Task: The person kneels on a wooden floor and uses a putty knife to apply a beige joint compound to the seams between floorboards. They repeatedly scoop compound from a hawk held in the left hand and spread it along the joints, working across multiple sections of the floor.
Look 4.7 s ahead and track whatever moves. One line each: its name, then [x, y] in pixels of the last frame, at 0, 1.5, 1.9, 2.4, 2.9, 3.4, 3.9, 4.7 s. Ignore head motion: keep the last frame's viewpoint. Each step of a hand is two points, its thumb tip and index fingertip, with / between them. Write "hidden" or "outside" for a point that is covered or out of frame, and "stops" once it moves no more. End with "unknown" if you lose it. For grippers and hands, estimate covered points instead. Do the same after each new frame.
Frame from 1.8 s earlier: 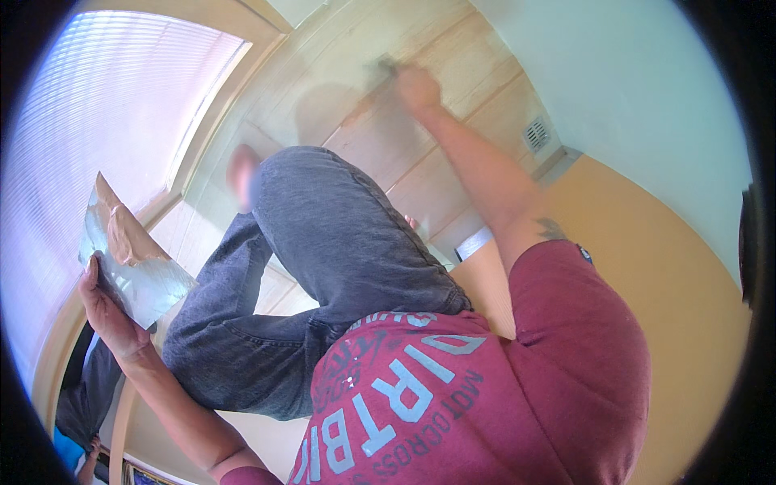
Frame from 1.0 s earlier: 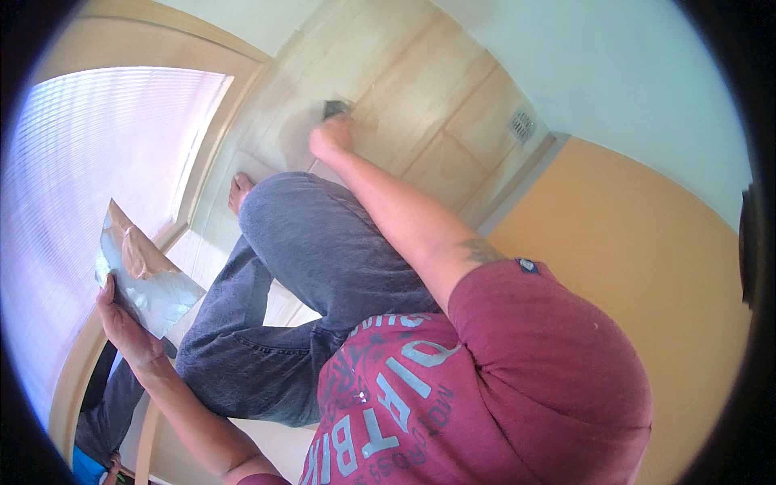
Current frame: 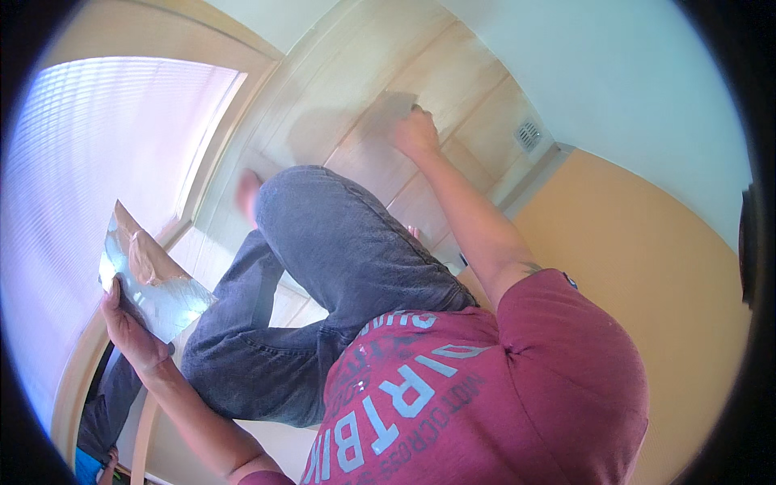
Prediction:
shiny metal plate with beige compound: [148, 279] [166, 202] [61, 177] [142, 225] [167, 230] [177, 207] [295, 72] hidden
small dark putty scraper: [410, 112] [344, 171] [439, 98] [375, 149] [348, 161] [346, 184] [422, 65] [399, 137]
left hand: [108, 289]/[117, 267] [101, 239]/[120, 192] unknown
right hand: [405, 120]/[412, 115] [407, 188]/[331, 182] [440, 117]/[435, 74] [389, 156]/[365, 147] [364, 177]/[342, 167] [350, 204]/[334, 181] [429, 72]/[429, 69] [395, 147]/[400, 142]

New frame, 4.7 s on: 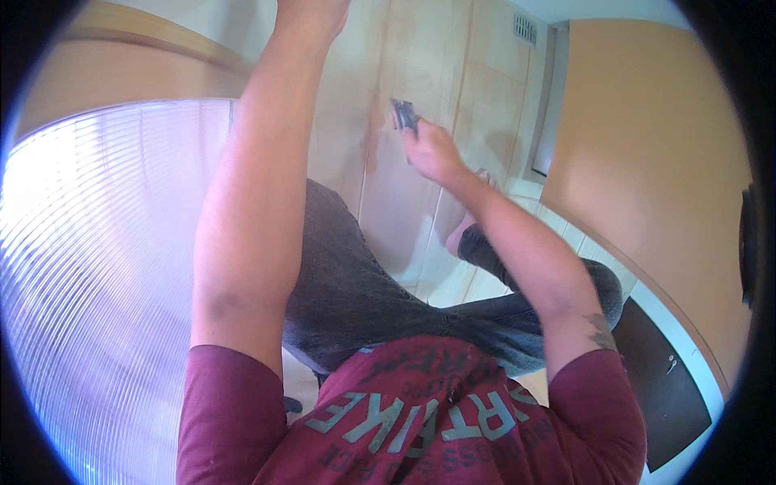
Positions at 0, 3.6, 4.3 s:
small dark putty scraper: [405, 121] [361, 189] [297, 182]
right hand: [407, 135]/[409, 125] [357, 201]/[357, 197] [287, 201]/[288, 188]

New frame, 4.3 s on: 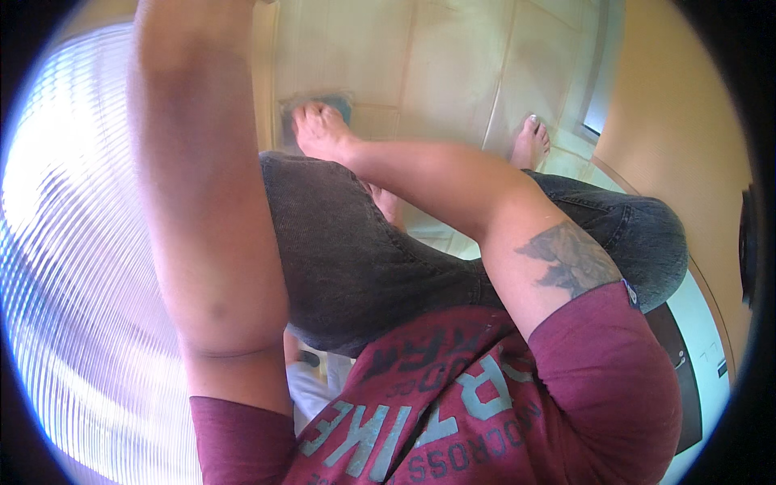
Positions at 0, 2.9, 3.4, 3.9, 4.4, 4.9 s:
small dark putty scraper: [318, 118] [318, 11] [315, 0] [306, 94] outside outside
right hand: [306, 139]/[308, 124] [334, 14]/[306, 18] outside [322, 102]/[326, 100] [415, 12]/[408, 2] outside

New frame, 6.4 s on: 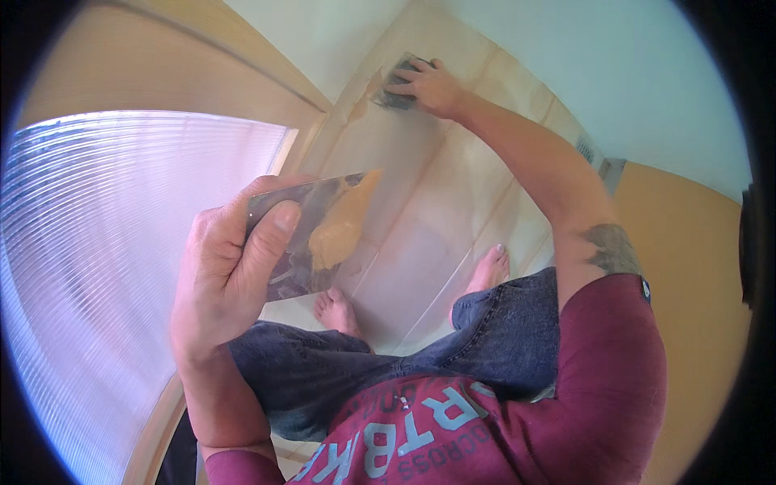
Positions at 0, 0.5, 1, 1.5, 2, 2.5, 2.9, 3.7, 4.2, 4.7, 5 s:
shiny metal plate with beige compound: [313, 234] [289, 218] [277, 200] [238, 207] [243, 195] [230, 212] [236, 210] [226, 217] [230, 215] [233, 198] [243, 232]
small dark putty scraper: [401, 82] [392, 75] [376, 117] [389, 103] [358, 122] [379, 100] [386, 68] [358, 117] [378, 83] [336, 192] [362, 258]
left hand: [292, 204]/[304, 192] [265, 184]/[282, 175] [251, 173]/[272, 154] [200, 192]/[221, 165] [207, 167]/[234, 150] [195, 192]/[221, 173] [197, 188]/[223, 166] [177, 202]/[195, 174] [178, 202]/[196, 164] [179, 185]/[193, 152] [124, 206]/[138, 169]
right hand: [421, 92]/[391, 84] [419, 80]/[401, 71] [374, 139]/[373, 134] [402, 113]/[378, 105] [376, 133]/[371, 128] [397, 112]/[369, 100] [401, 75]/[399, 70] [374, 129]/[347, 123] [394, 90]/[395, 86] [350, 196]/[351, 194] [368, 270]/[363, 260]

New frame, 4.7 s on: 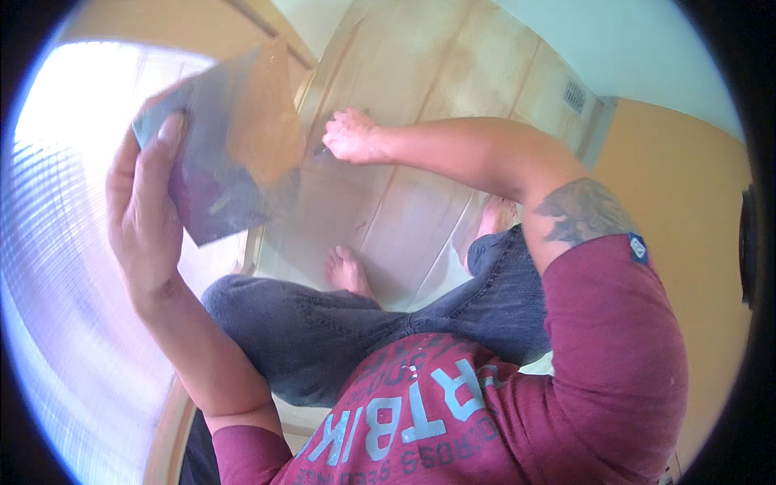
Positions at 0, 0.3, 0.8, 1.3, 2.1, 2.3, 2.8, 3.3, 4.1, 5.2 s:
shiny metal plate with beige compound: [227, 143] [239, 182] [260, 186] [275, 164] [318, 115] [320, 93] outside outside [359, 5] [347, 166]
small dark putty scraper: [327, 145] [362, 210] [387, 203] [383, 199] [377, 242] [397, 227] outside outside [453, 4] [373, 6]
left hand: [166, 135]/[178, 103] [105, 172]/[118, 132] [173, 92]/[210, 64] [207, 87]/[234, 73] [305, 25]/[330, 31] [294, 3]/[321, 3] outside outside outside [290, 135]/[287, 128]
right hand: [342, 147]/[342, 146] [370, 221]/[363, 212] [397, 217]/[380, 208] [393, 213]/[376, 203] [387, 246]/[383, 241] [399, 232]/[396, 233] outside outside [478, 16]/outside [396, 7]/[364, 0]

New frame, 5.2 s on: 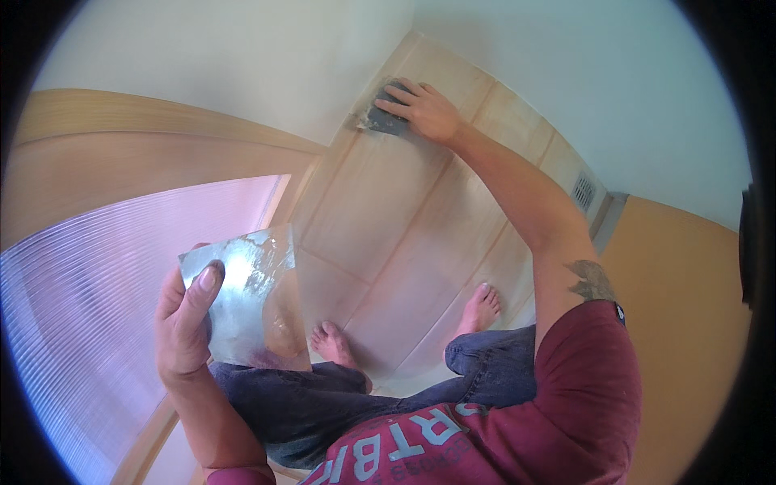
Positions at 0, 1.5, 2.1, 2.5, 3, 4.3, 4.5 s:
shiny metal plate with beige compound: [250, 301] [245, 252] [241, 291] [262, 289] [262, 277] [265, 276] [263, 267]
small dark putty scraper: [388, 109] [381, 119] [416, 75] [417, 80] [411, 67] [413, 57] [398, 81]
left hand: [204, 266]/[218, 248] [212, 219]/[231, 220] [197, 269]/[216, 261] [219, 262]/[234, 259] [223, 256]/[234, 236] [228, 256]/[245, 257] [226, 245]/[245, 242]
right hand: [411, 114]/[380, 101] [397, 119]/[399, 122] [441, 77]/[413, 66] [441, 80]/[413, 71] [430, 69]/[427, 69] [433, 66]/[433, 65] [420, 76]/[420, 73]

